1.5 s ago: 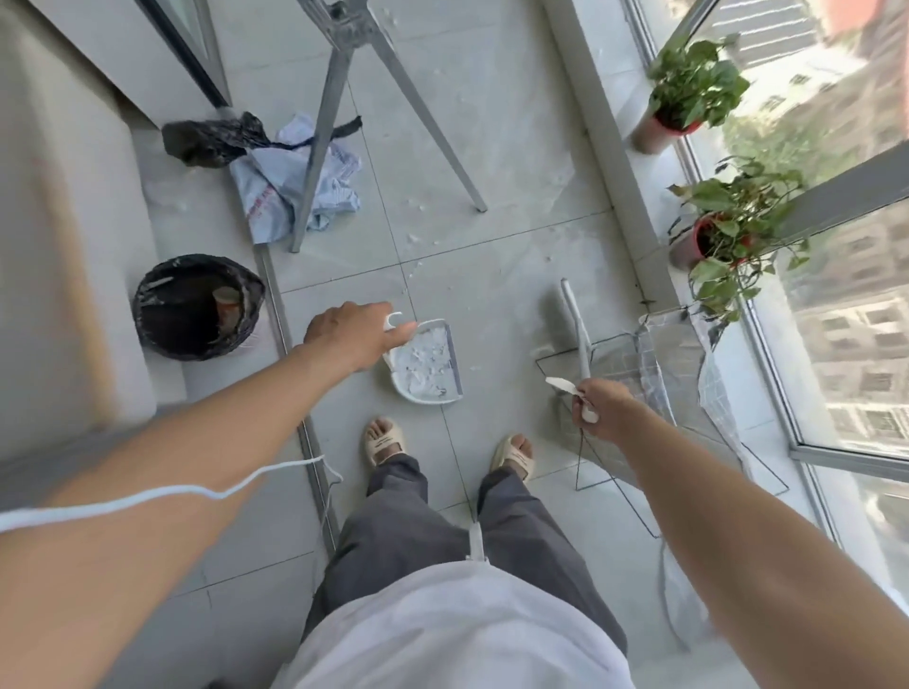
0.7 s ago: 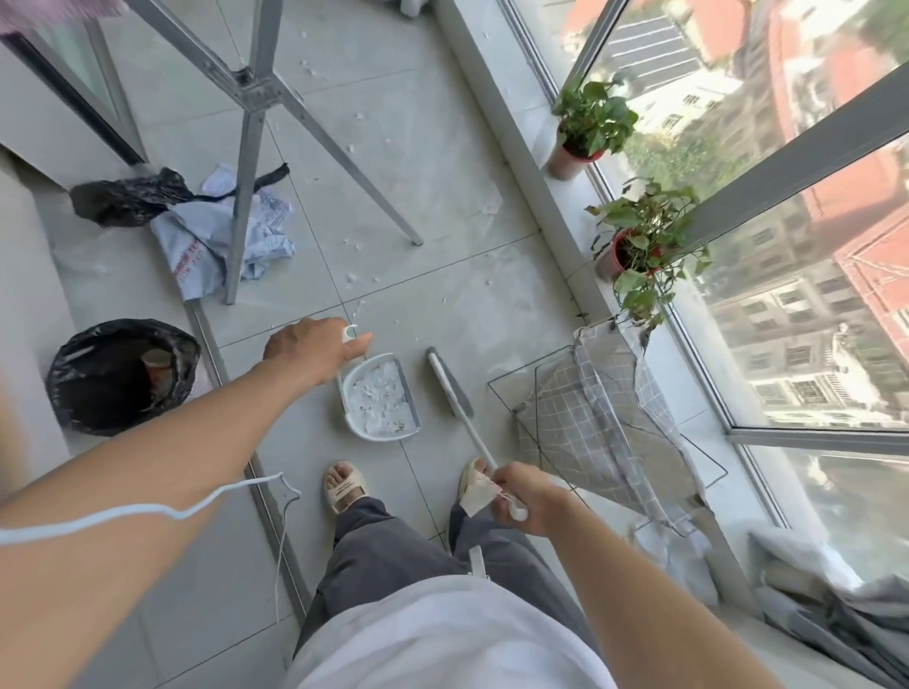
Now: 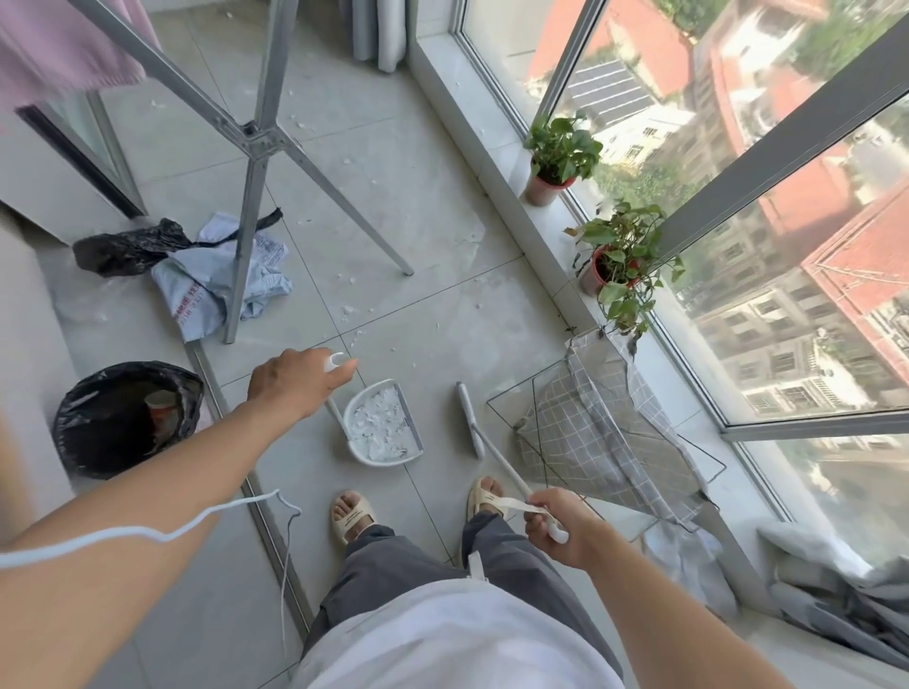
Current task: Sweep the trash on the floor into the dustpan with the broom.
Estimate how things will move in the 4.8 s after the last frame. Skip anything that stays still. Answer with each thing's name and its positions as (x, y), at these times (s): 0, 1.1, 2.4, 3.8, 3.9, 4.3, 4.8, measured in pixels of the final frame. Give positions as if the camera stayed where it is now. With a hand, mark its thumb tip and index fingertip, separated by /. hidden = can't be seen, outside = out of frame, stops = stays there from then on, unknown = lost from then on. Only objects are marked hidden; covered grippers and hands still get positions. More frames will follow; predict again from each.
white long-handled dustpan: (379, 422) (210, 466) (218, 477) (371, 636) (370, 653) (360, 685) outside
grey and white broom with tag: (490, 446) (385, 430) (346, 421) (448, 533) (442, 567) (441, 557) (433, 575)
left hand: (354, 358)/(327, 368) (181, 396)/(164, 416) (217, 387)/(192, 406) (281, 684)/outside (282, 684)/outside (291, 677)/outside (286, 672)/(275, 680)
right hand: (527, 508)/(525, 510) (420, 472)/(414, 470) (443, 437)/(433, 437) (530, 529)/(534, 531) (524, 527)/(527, 525) (532, 572)/(535, 575) (530, 575)/(530, 576)

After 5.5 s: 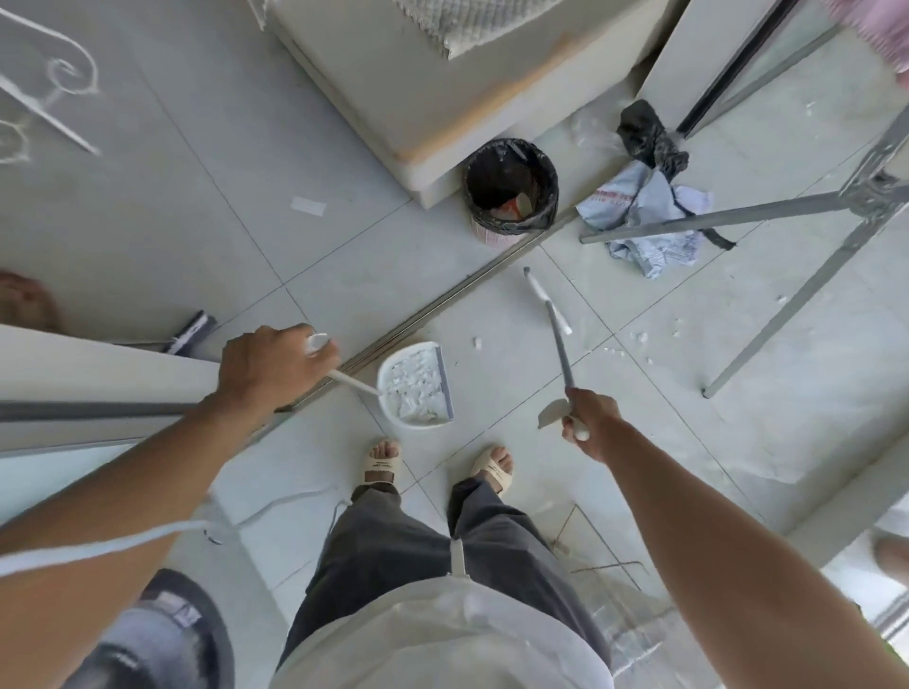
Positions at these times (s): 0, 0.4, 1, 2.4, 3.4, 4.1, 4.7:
white long-handled dustpan: (412, 385) (389, 383) (340, 390) (587, 402) (624, 296) (580, 218) (607, 246)
grey and white broom with tag: (558, 338) (513, 383) (437, 425) (638, 476) (688, 414) (637, 232) (645, 366)
left hand: (329, 346)/(294, 361) (323, 339)/(296, 355) (319, 325)/(300, 334) (562, 317)/(530, 320) (622, 179)/(576, 185) (575, 107)/(535, 110) (643, 146)/(606, 146)
right hand: (562, 395)/(562, 403) (560, 439)/(555, 443) (476, 500)/(472, 503) (610, 540)/(608, 537) (681, 485)/(679, 488) (637, 293)/(647, 290) (631, 456)/(631, 446)

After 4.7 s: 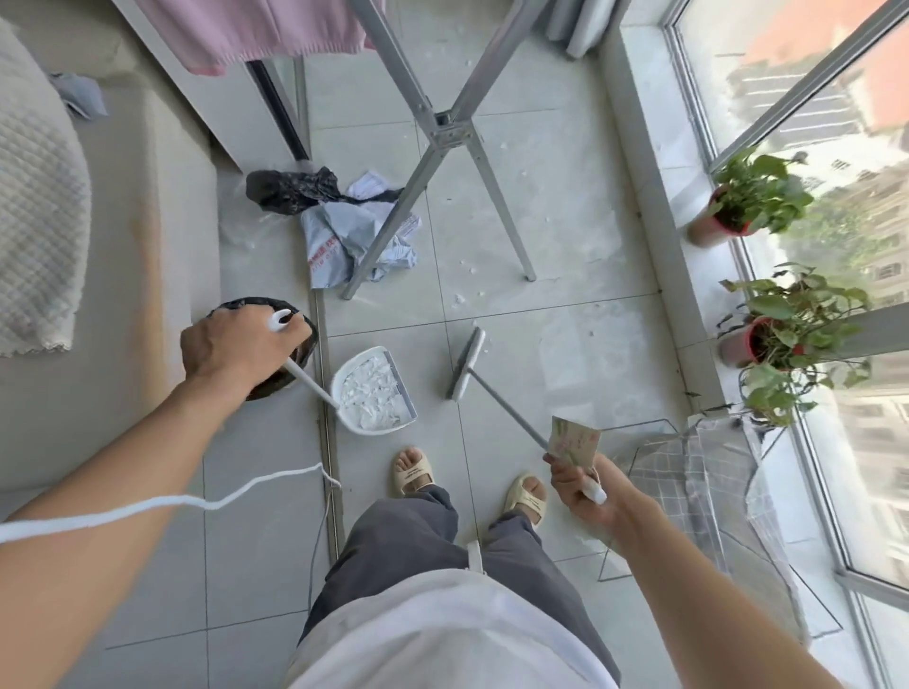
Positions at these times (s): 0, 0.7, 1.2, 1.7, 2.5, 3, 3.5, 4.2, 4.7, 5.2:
white long-handled dustpan: (369, 391) (389, 388) (353, 408) (341, 387) (507, 339) (601, 311) (598, 311) (526, 311) (504, 314) (517, 318)
grey and white broom with tag: (493, 395) (520, 425) (419, 372) (487, 373) (662, 319) (757, 312) (702, 326) (628, 351) (550, 351) (571, 376)
left hand: (294, 318)/(271, 343) (321, 320)/(297, 348) (269, 337)/(245, 364) (315, 307)/(283, 332) (503, 281)/(461, 288) (574, 253)/(537, 268) (580, 243)/(546, 253) (545, 241)/(518, 237) (545, 248)/(522, 245) (550, 250)/(527, 244)
right hand: (562, 458)/(554, 459) (585, 486)/(580, 485) (477, 416)/(476, 409) (546, 415)/(541, 404) (700, 397)/(691, 404) (760, 351)/(755, 348) (716, 398)/(714, 393) (666, 440)/(661, 442) (599, 437)/(596, 440) (602, 453)/(591, 451)

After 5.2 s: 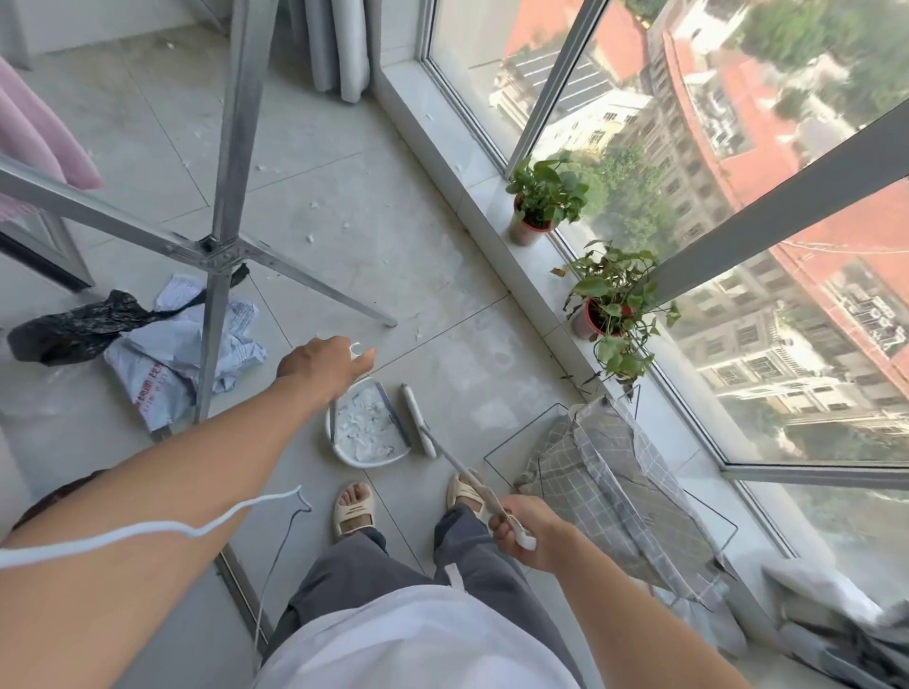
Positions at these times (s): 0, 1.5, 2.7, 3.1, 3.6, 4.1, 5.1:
white long-handled dustpan: (366, 423) (427, 409) (239, 482) (200, 474) (168, 459) (173, 446) (178, 437)
grey and white broom with tag: (443, 452) (523, 360) (382, 398) (348, 358) (295, 406) (300, 393) (272, 361)
left hand: (371, 348)/(350, 342) (365, 373)/(341, 387) (158, 412)/(138, 444) (169, 410)/(142, 426) (105, 396)/(81, 416) (114, 390)/(90, 409) (113, 390)/(91, 414)
right hand: (496, 517)/(487, 519) (600, 384)/(595, 388) (443, 424)/(441, 414) (395, 392)/(391, 393) (403, 399)/(398, 408) (357, 426)/(350, 430) (324, 398)/(321, 398)

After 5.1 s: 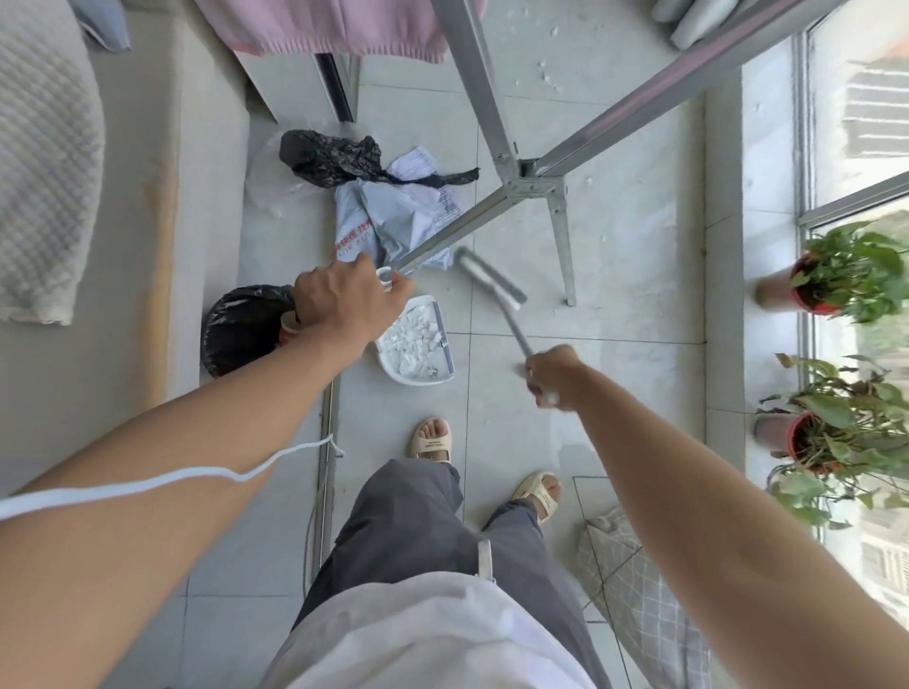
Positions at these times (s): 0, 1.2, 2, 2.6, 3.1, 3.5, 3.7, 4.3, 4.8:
white long-handled dustpan: (413, 342) (426, 404) (417, 535) (369, 490) (368, 466) (383, 471) (417, 487) (755, 511) (908, 450)
grey and white broom with tag: (507, 313) (566, 464) (586, 589) (437, 553) (455, 544) (516, 511) (585, 516) (804, 564) (841, 529)
left hand: (393, 274)/(362, 280) (387, 349)/(354, 347) (376, 443)/(344, 447) (369, 413)/(354, 401) (392, 389)/(368, 380) (421, 380)/(402, 361) (520, 411)/(475, 398) (843, 400)/(774, 380) outside
right hand: (532, 375)/(529, 374) (610, 564)/(612, 568) (619, 665)/(615, 666) (507, 646)/(491, 663) (475, 622)/(470, 625) (552, 606)/(544, 608) (609, 598)/(607, 607) (811, 605)/(826, 619) (865, 557)/(852, 570)

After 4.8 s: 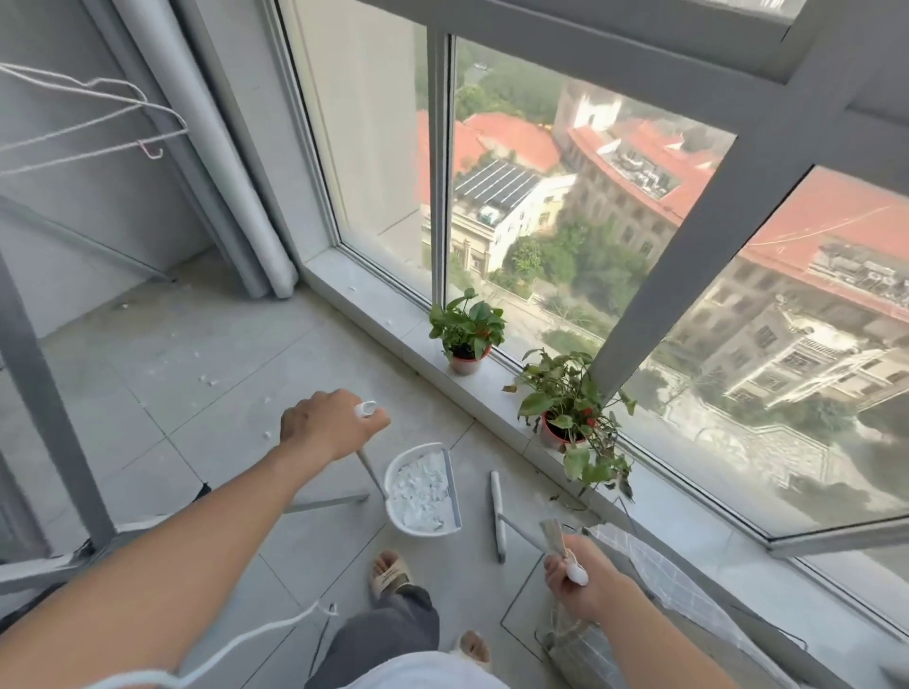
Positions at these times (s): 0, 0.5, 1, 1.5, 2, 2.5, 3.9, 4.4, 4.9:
white long-handled dustpan: (420, 490) (359, 417) (362, 388) (419, 368) (409, 417) (351, 506) (318, 580) (384, 495) (385, 479)
grey and white broom with tag: (517, 530) (488, 443) (473, 399) (474, 341) (451, 374) (436, 409) (452, 445) (471, 385) (457, 434)
left hand: (375, 413)/(347, 432) (348, 349)/(326, 364) (340, 341)/(319, 361) (372, 355)/(357, 387) (357, 413)/(337, 443) (284, 516)/(268, 550) (244, 569)/(222, 603) (317, 464)/(297, 495) (349, 436)/(329, 457)
right hand: (544, 532)/(548, 549) (521, 481)/(519, 477) (506, 420)/(509, 424) (511, 362)/(513, 357) (496, 396)/(495, 396) (493, 424)/(494, 432) (509, 423)/(506, 422) (539, 386)/(541, 399) (509, 453)/(507, 457)

